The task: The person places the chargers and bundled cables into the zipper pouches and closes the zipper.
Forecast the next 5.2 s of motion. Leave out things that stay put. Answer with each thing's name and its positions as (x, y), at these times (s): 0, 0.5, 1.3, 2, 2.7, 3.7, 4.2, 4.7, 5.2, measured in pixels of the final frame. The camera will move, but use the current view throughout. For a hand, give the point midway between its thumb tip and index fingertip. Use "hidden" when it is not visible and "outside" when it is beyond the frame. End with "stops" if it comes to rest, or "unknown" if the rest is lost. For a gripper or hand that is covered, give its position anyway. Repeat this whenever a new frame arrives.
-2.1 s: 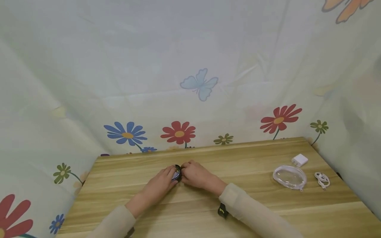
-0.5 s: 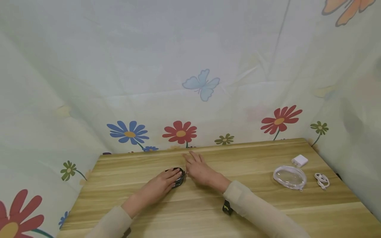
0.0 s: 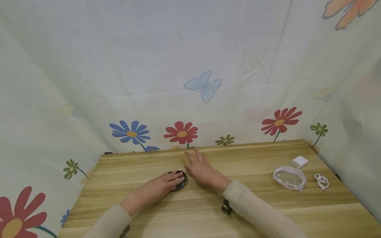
black-rimmed clear zipper pouch: (177, 180) (175, 170) (177, 175) (178, 178) (178, 175) (177, 177) (176, 178) (178, 172) (176, 167)
left hand: (176, 181) (176, 174) (178, 179) (179, 184) (179, 178) (179, 179) (176, 183) (174, 177) (179, 168)

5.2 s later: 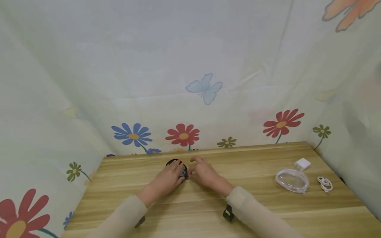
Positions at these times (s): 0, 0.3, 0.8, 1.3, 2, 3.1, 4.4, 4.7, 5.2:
left hand: (180, 170) (179, 172) (178, 175) (181, 171) (172, 174) (177, 171) (194, 173) (198, 173) (202, 174)
right hand: (186, 175) (185, 170) (184, 172) (187, 171) (188, 172) (220, 172) (244, 172) (248, 171) (263, 168)

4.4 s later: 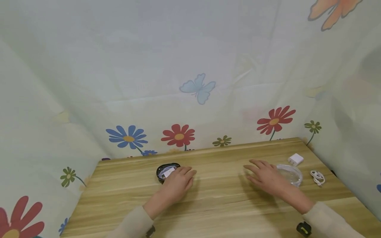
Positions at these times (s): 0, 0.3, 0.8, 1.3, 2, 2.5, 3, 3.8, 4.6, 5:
left hand: (191, 173) (195, 173) (199, 174) (200, 174) (214, 175) (232, 178) (263, 184) (282, 182) (276, 181) (289, 180)
right hand: (241, 170) (244, 168) (258, 165) (281, 169) (293, 170) (297, 169) (302, 170) (306, 172) (304, 172) (302, 172)

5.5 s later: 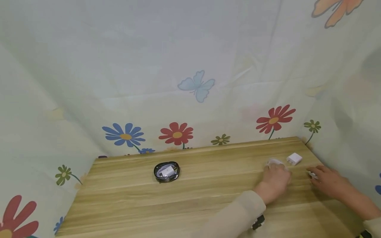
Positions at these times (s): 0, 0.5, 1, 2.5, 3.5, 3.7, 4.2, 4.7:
left hand: (281, 179) (276, 173) (276, 175) (274, 165) (274, 165) (274, 165) (276, 167) (271, 165)

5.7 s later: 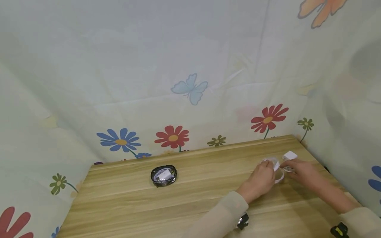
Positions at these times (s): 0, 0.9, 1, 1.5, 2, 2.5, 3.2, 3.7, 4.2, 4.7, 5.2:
bundled white cable: (288, 169) (281, 176) (280, 177) (276, 178) (278, 179) stops
white wall charger: (290, 156) (290, 156) (290, 156) (290, 156) (290, 156) (289, 157) (288, 158) (289, 158) (293, 161) (294, 162) (295, 165)
right hand: (278, 170) (273, 175) (272, 174) (267, 176) (273, 173) (289, 160) (281, 156) (282, 158) (287, 162) (288, 163) (287, 166)

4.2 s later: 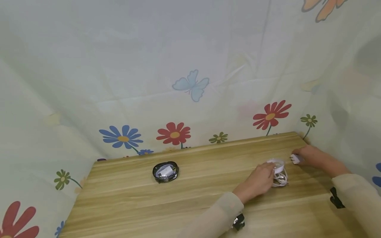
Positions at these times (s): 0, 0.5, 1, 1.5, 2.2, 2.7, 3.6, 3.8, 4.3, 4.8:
white wall charger: (296, 159) (297, 160) (297, 162) (298, 172) (292, 182) (285, 178) (282, 169) (279, 170) stops
right hand: (290, 159) (290, 160) (289, 163) (291, 172) (282, 182) (276, 179) (273, 171) stops

